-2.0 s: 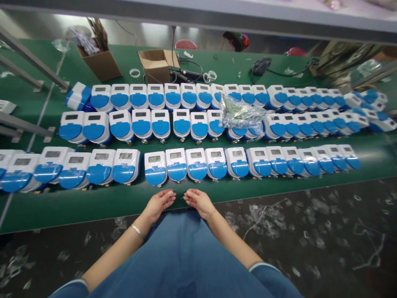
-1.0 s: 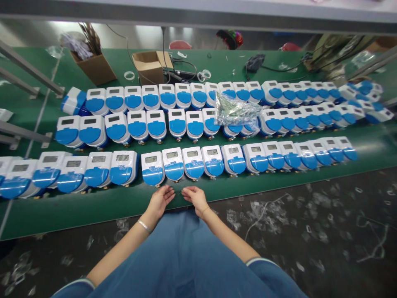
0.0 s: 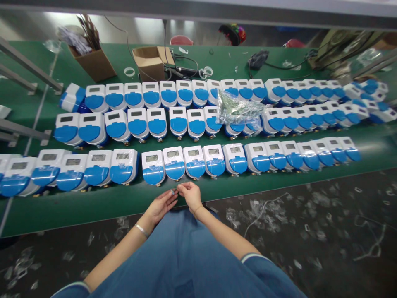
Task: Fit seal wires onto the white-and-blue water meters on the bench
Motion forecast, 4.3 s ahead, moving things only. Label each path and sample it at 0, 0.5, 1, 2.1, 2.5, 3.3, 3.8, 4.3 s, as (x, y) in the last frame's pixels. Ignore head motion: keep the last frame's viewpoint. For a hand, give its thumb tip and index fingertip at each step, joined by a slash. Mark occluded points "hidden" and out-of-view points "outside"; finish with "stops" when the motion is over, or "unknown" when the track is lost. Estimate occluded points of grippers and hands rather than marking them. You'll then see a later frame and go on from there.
small meter seal with wire: (175, 191) (176, 190) (176, 193) (178, 193) (177, 190) (177, 187) (178, 185) (177, 183)
left hand: (172, 193)/(173, 190) (174, 193)/(173, 192) (176, 193)/(174, 194) (178, 189)/(176, 192) (178, 188)/(175, 191) (178, 185)/(176, 189) (179, 183)/(177, 187) (178, 181)/(177, 186)
right hand: (179, 185)/(181, 186) (177, 185)/(179, 185) (176, 188)/(177, 193) (181, 192)/(178, 197) (180, 192)/(180, 196) (182, 190)/(180, 196) (183, 183)/(181, 190) (179, 187)/(178, 190)

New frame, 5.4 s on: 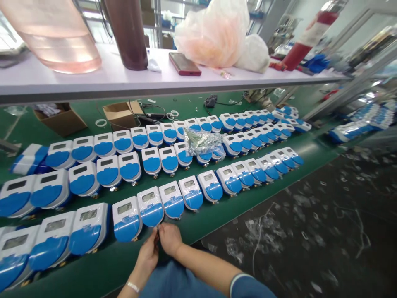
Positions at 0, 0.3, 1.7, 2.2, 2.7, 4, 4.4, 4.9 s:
small meter seal with wire: hidden hidden hidden (218, 170) (163, 230) (131, 243) stops
right hand: (160, 225)/(159, 231) (162, 235)/(160, 231) (217, 137)/(219, 135) (219, 167)/(217, 165) (167, 226)/(166, 219) (134, 244)/(132, 247) stops

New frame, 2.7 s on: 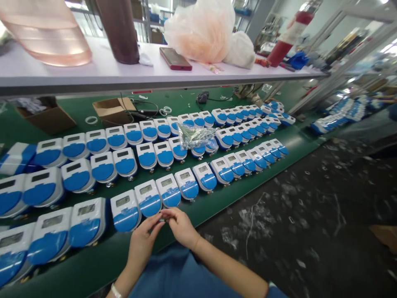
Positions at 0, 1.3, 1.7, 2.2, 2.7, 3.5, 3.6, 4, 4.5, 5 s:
small meter seal with wire: (162, 217) (131, 232) (131, 232) (130, 232) (132, 236) (127, 248) stops
left hand: (163, 224)/(164, 216) (131, 236)/(132, 232) (131, 236)/(132, 232) (133, 233)/(131, 231) (133, 240)/(132, 244) (122, 247)/(122, 248) (122, 248)/(123, 249) stops
right hand: (166, 213)/(164, 207) (135, 232)/(133, 235) (133, 233)/(130, 236) (133, 232)/(131, 234) (130, 233)/(131, 234) (134, 239)/(139, 238) stops

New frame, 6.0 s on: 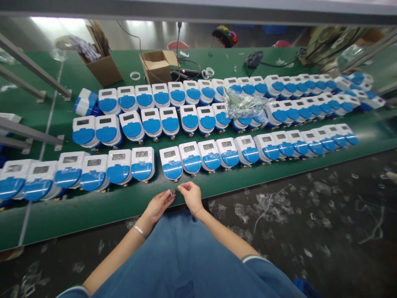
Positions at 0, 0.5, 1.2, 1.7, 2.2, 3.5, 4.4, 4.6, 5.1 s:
small meter seal with wire: (172, 192) (175, 192) (175, 194) (176, 192) (175, 190) (176, 184) (177, 183) (176, 182) hidden
left hand: (170, 191)/(172, 192) (173, 194)/(173, 195) (176, 191)/(174, 194) (177, 191)/(176, 193) (176, 188)/(175, 193) (178, 183)/(176, 187) (177, 181)/(176, 183) (177, 181)/(177, 181) (174, 167)/(176, 160)
right hand: (179, 186)/(181, 187) (178, 186)/(178, 189) (174, 196)/(183, 192) (178, 193)/(178, 198) (176, 187)/(175, 192) (176, 186)/(177, 188) (179, 184)/(180, 186) (177, 184)/(179, 184) (191, 158)/(188, 156)

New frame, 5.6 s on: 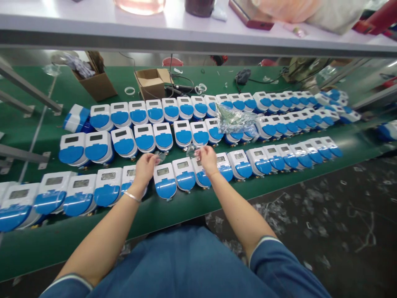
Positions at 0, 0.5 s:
left hand: (156, 155)/(156, 156) (197, 170)/(201, 166)
right hand: (203, 147)/(200, 148) (205, 169)/(204, 170)

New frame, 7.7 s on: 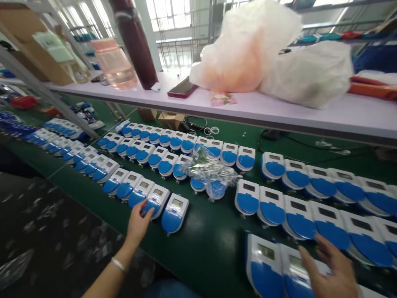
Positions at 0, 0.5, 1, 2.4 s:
white-and-blue water meter: (115, 181) (129, 185) (140, 188) hidden
white-and-blue water meter: (128, 186) (119, 179) (152, 195) hidden
white-and-blue water meter: (141, 194) (135, 189) (169, 206) hidden
white-and-blue water meter: (156, 202) (153, 200) (189, 219) hidden
white-and-blue water meter: (175, 214) (166, 205) (207, 224) hidden
right hand: (306, 253)/(320, 238) (155, 212)/(173, 203) (190, 226)/(212, 215) unknown

